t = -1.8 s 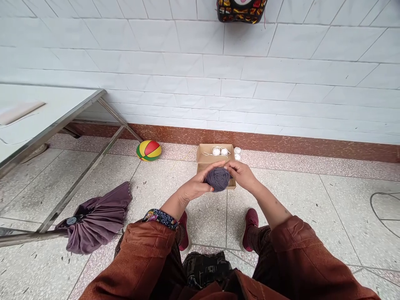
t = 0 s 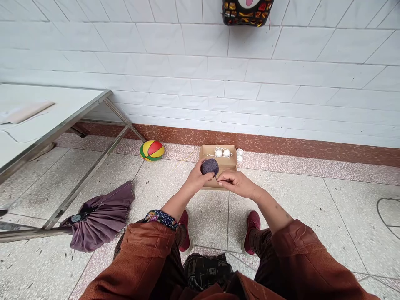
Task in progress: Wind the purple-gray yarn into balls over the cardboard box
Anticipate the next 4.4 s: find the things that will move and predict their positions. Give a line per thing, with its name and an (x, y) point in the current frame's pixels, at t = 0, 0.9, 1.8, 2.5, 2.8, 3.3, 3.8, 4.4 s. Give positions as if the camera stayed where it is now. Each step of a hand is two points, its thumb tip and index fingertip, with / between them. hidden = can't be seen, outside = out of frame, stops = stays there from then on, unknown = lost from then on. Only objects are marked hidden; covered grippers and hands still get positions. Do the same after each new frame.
large purple-gray yarn ball: (209, 168) (205, 167) (218, 175) (205, 170) (217, 182) (212, 169) (213, 174) (211, 170)
left hand: (215, 174)/(210, 158) (209, 170)/(207, 158) (218, 187)/(222, 166) (208, 175)/(206, 164) (217, 189)/(220, 169) (212, 173)/(214, 162) (218, 181)/(217, 168) (210, 173)/(212, 161)
right hand: (220, 182)/(218, 184) (218, 177)/(217, 180) (225, 171)/(225, 175) (216, 180)/(215, 183) (221, 171)/(219, 174) (222, 176)/(219, 179) (219, 176)/(217, 180) (219, 181)/(216, 183)

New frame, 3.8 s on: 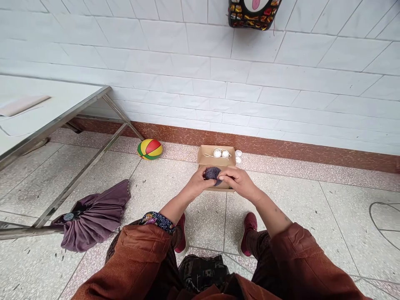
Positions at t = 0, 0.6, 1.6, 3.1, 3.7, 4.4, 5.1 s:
large purple-gray yarn ball: (212, 175) (211, 171) (208, 167) (209, 172) (212, 171) (218, 182) (206, 167)
left hand: (218, 182)/(217, 169) (210, 174)/(213, 162) (206, 168)/(208, 161) (212, 175)/(210, 163) (209, 173)/(214, 162) (217, 183)/(221, 168) (204, 166)/(206, 163)
right hand: (219, 177)/(217, 181) (218, 182)/(216, 184) (220, 176)/(218, 179) (217, 178)/(214, 181) (220, 176)/(216, 178) (222, 169)/(221, 172) (216, 181)/(213, 183)

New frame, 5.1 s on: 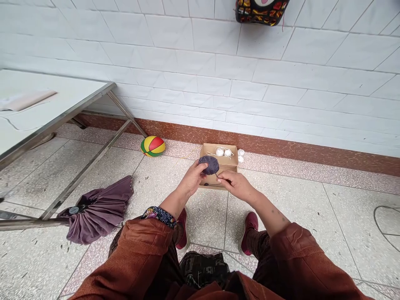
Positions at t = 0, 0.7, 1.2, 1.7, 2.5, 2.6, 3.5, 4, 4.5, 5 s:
large purple-gray yarn ball: (209, 165) (221, 182) (209, 164) (222, 183) (214, 174) (214, 173) (213, 168) (221, 176) (216, 179) (207, 172)
left hand: (208, 164)/(209, 161) (218, 180)/(225, 169) (208, 164)/(210, 160) (221, 183)/(226, 170) unknown
right hand: (218, 180)/(216, 182) (226, 167)/(225, 170) (219, 178)/(218, 181) (225, 168)/(225, 172) (218, 181)/(217, 184) (222, 176)/(221, 179) (220, 181)/(218, 184) (226, 175)/(224, 177) (226, 172)/(225, 174) (217, 179)/(215, 172)

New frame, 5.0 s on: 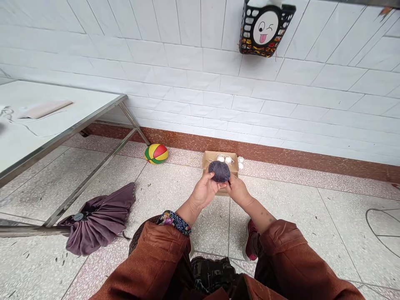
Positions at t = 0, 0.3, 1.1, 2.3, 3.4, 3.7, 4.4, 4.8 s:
large purple-gray yarn ball: (219, 172) (214, 170) (222, 205) (211, 168) (215, 178) (211, 176) (225, 187) (210, 174)
left hand: (216, 172)/(219, 165) (215, 173)/(213, 165) (220, 210)/(224, 191) (210, 171)/(211, 160) (216, 185)/(216, 171) (214, 179)/(212, 170) (221, 192)/(224, 170) (213, 177)/(210, 169)
right hand: (224, 181)/(222, 175) (220, 180)/(218, 177) (227, 187)/(225, 190) (220, 173)/(218, 177) (225, 178)/(223, 181) (223, 187)/(222, 188) (224, 177)/(224, 181) (223, 185)/(222, 187)

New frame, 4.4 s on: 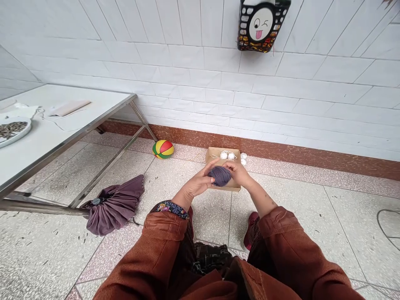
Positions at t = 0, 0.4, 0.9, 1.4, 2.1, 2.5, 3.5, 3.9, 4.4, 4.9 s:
large purple-gray yarn ball: (219, 176) (207, 165) (220, 181) (212, 166) (224, 184) (214, 166) (217, 168) (203, 163) (223, 178) (210, 167)
left hand: (215, 180)/(219, 161) (209, 167)/(208, 160) (222, 189)/(221, 164) (213, 170)/(214, 161) (224, 192)/(226, 164) (214, 170)/(216, 160) (216, 174)/(219, 161) (207, 163)/(204, 158) (220, 181)/(224, 161) (213, 168)/(211, 160)

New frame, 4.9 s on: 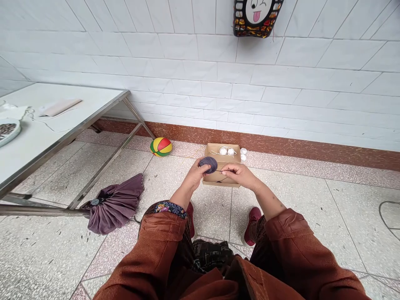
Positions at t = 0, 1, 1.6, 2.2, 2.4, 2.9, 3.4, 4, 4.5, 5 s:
large purple-gray yarn ball: (208, 165) (218, 159) (220, 147) (233, 168) (226, 154) (221, 158) (226, 153) (230, 168) (228, 154) (223, 160)
left hand: (211, 166)/(209, 158) (220, 162)/(221, 152) (218, 148)/(221, 138) (233, 172)/(235, 152) (224, 156)/(228, 141) (223, 160)/(221, 149) (222, 155)/(229, 143) (231, 169)/(233, 153) (225, 155)/(229, 146) (227, 160)/(226, 152)
right hand: (222, 173)/(220, 175) (224, 157)/(224, 161) (232, 155)/(234, 161) (235, 152)/(235, 156) (237, 152)/(236, 157) (233, 156)/(232, 159) (236, 154)/(237, 159) (234, 155)/(232, 158) (234, 158)/(236, 163) (232, 159)/(231, 163)

